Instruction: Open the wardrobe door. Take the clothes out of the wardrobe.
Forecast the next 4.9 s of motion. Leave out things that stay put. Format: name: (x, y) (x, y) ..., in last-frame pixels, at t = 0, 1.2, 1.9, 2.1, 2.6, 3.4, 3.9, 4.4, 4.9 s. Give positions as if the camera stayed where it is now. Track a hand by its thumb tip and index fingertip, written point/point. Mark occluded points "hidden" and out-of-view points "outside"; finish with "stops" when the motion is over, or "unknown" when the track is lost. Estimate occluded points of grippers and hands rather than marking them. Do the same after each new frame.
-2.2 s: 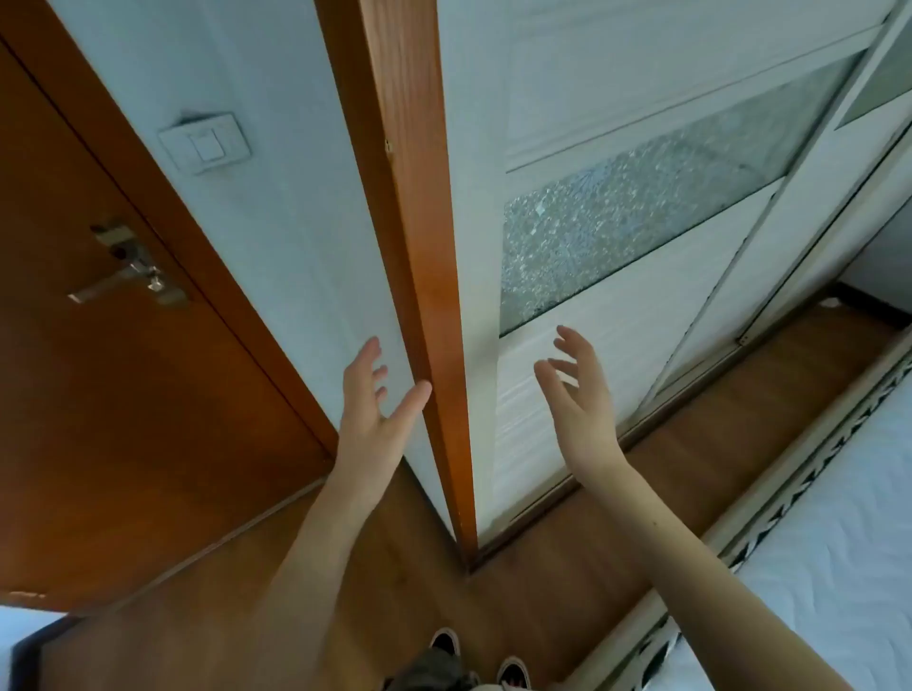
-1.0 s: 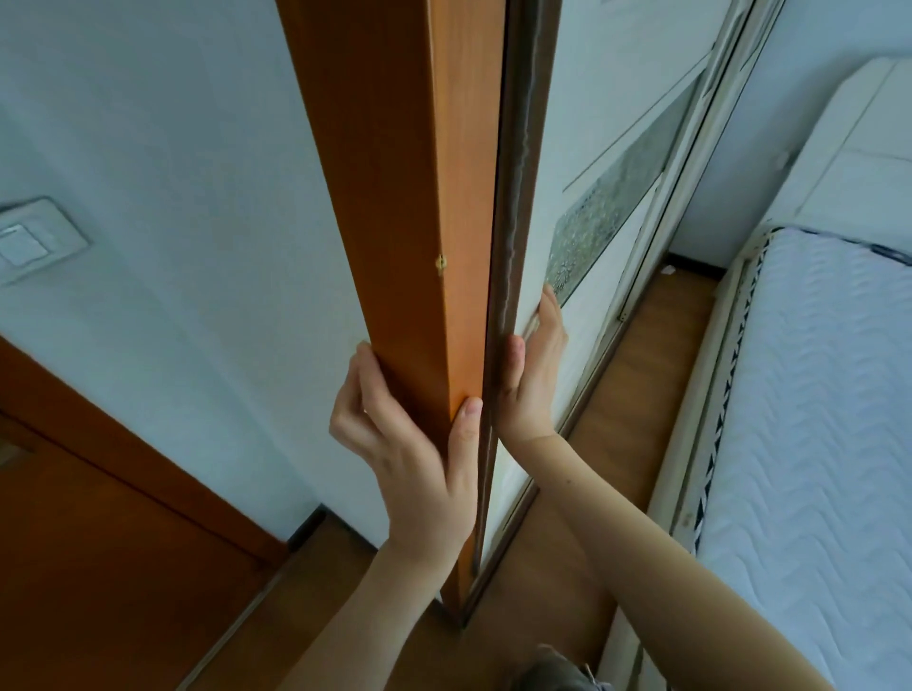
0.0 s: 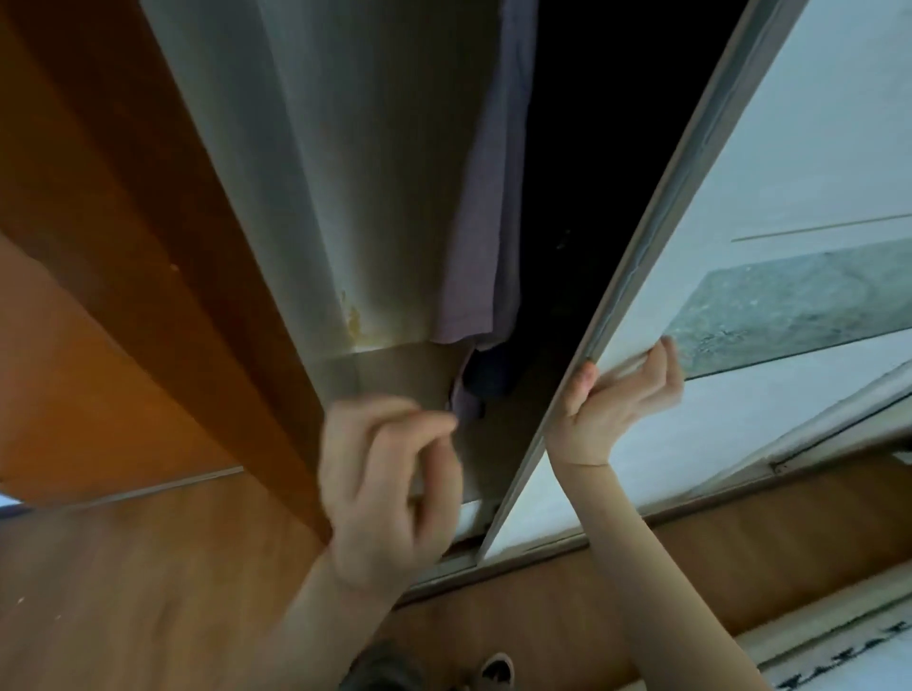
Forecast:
white sliding wardrobe door: (770, 306) outside outside outside hidden hidden hidden hidden hidden
grey T-shirt on blue hanger: (482, 214) (482, 214) (482, 214) (482, 214) (482, 214) (473, 94) (464, 250) (544, 588) outside
navy shorts on purple hanger: (577, 185) (577, 185) (577, 185) (577, 185) (577, 185) (580, 105) (637, 222) (585, 430) (490, 596)
left hand: (442, 419)/(457, 413) (808, 347)/(813, 354) (840, 337)/(833, 349) (828, 304)/(834, 301) outside outside outside (590, 469)/(620, 482) outside
right hand: (608, 357)/(655, 341) (880, 298)/outside outside outside outside outside outside (647, 370)/(666, 386) (535, 635)/(567, 648)

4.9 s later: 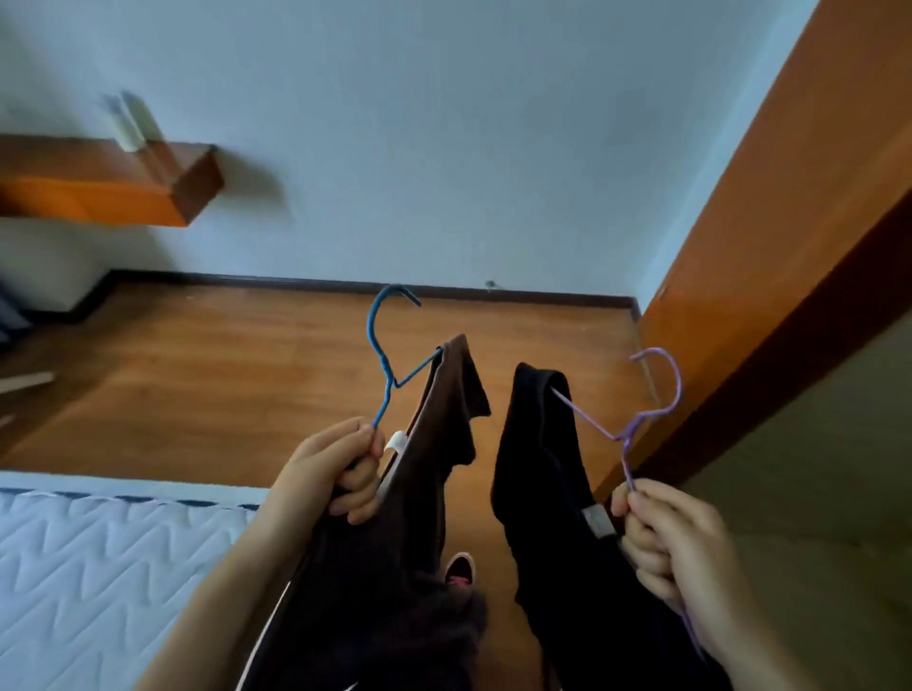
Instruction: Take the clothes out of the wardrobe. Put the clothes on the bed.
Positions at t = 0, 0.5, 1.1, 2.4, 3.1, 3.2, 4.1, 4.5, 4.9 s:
grey T-shirt on blue hanger: (382, 584) (354, 422) (325, 288) outside outside outside outside outside outside
navy shorts on purple hanger: (584, 584) (494, 390) (418, 257) (21, 261) outside outside outside outside outside
left hand: (374, 429)/(377, 455) (321, 268)/(331, 276) (266, 179)/(280, 183) outside outside outside outside outside outside
right hand: (626, 499)/(618, 517) (482, 260)/(476, 271) (366, 149)/(374, 158) outside outside outside outside outside outside

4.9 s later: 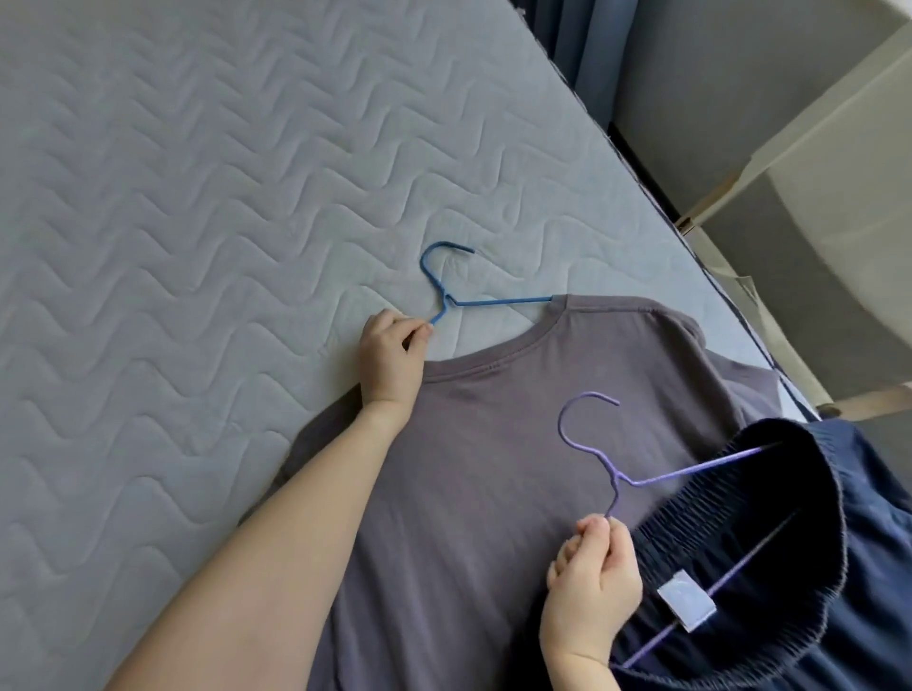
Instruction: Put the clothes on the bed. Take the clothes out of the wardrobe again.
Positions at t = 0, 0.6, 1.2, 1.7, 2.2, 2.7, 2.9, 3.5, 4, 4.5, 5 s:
grey T-shirt on blue hanger: (477, 506) (503, 556) (598, 667) stops
navy shorts on purple hanger: (805, 613) outside hidden hidden hidden hidden hidden hidden outside outside outside
left hand: (422, 332)/(423, 335) (407, 357)/(413, 342) unknown
right hand: (599, 519)/(574, 535) outside unknown

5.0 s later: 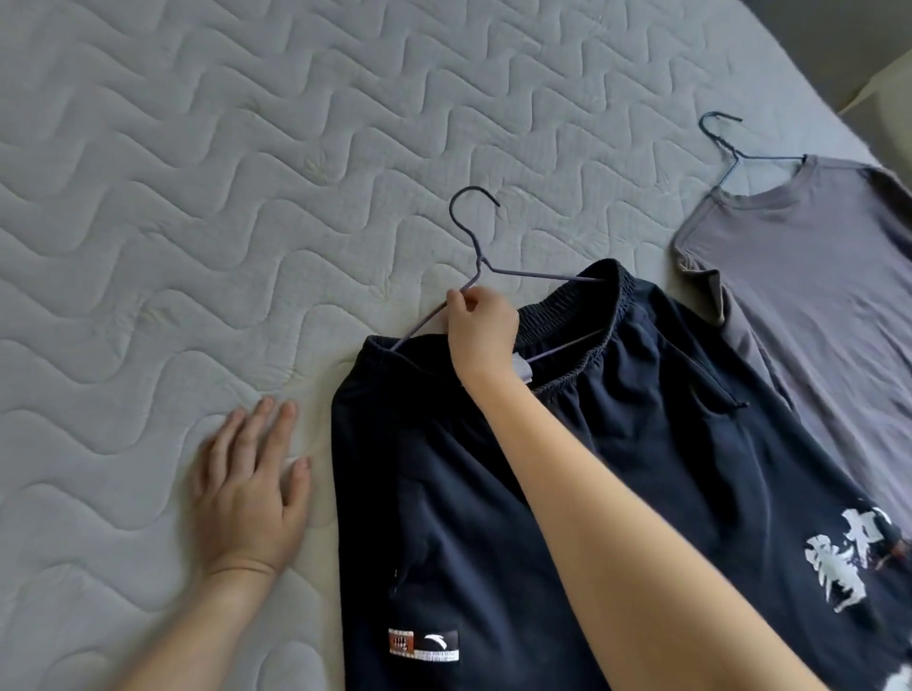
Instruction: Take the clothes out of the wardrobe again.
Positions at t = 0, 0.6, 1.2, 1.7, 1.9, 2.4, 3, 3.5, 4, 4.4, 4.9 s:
navy shorts on purple hanger: (606, 499) (616, 519) (616, 519) (616, 519) (616, 519) (616, 519) (616, 519) (616, 519) (616, 519) hidden hidden
right hand: (459, 295)/(451, 320) (452, 436)/(465, 380) unknown

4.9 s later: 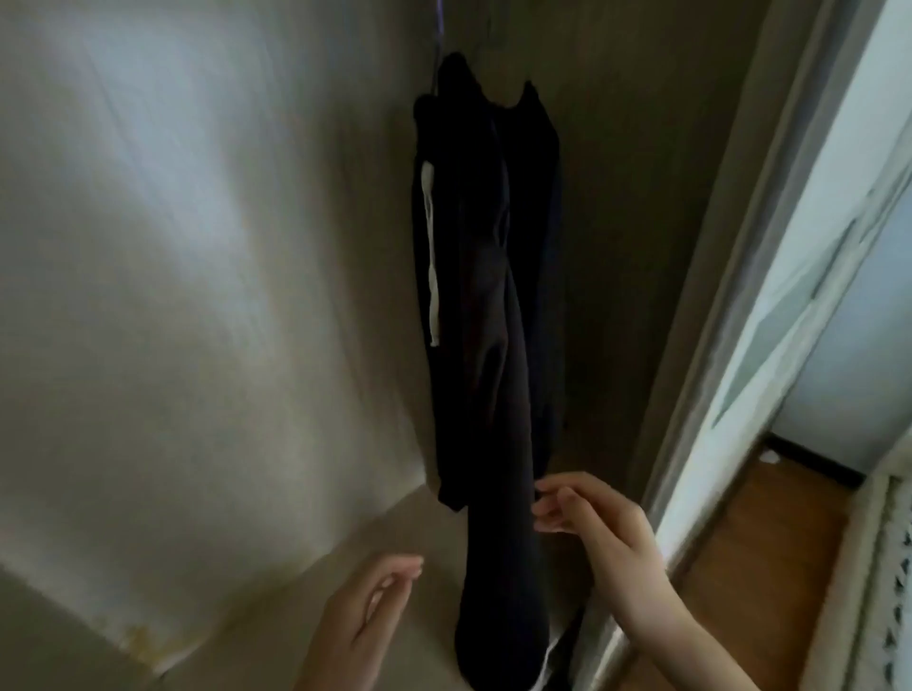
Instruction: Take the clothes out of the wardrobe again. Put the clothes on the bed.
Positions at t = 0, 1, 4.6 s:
black trousers on purple hanger: (482, 356) (453, 222) hidden
black T-shirt on light blue hanger: (539, 285) (532, 244) hidden
left hand: (412, 579)/(432, 572) (425, 42)/(446, 26) unknown
right hand: (563, 490)/(533, 492) (492, 18)/(491, 21) unknown

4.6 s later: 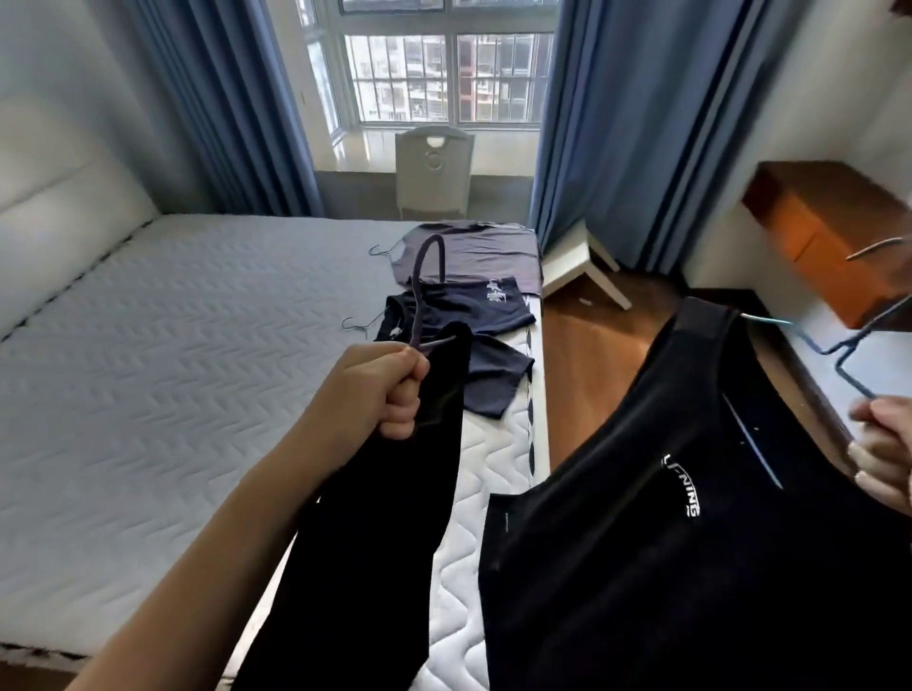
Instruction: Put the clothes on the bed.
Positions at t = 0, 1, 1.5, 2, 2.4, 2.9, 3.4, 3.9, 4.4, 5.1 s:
black trousers on purple hanger: (370, 541) (672, 291) (694, 264) (713, 240) (536, 302) (352, 377) (336, 410) (332, 425) (331, 450) (316, 435)
black T-shirt on light blue hanger: (698, 549) hidden hidden (844, 410) (713, 419) (499, 444) (447, 444) (399, 434) (353, 458) (342, 458)
left hand: (415, 355)/(422, 373) (793, 46)/(822, 48) unknown

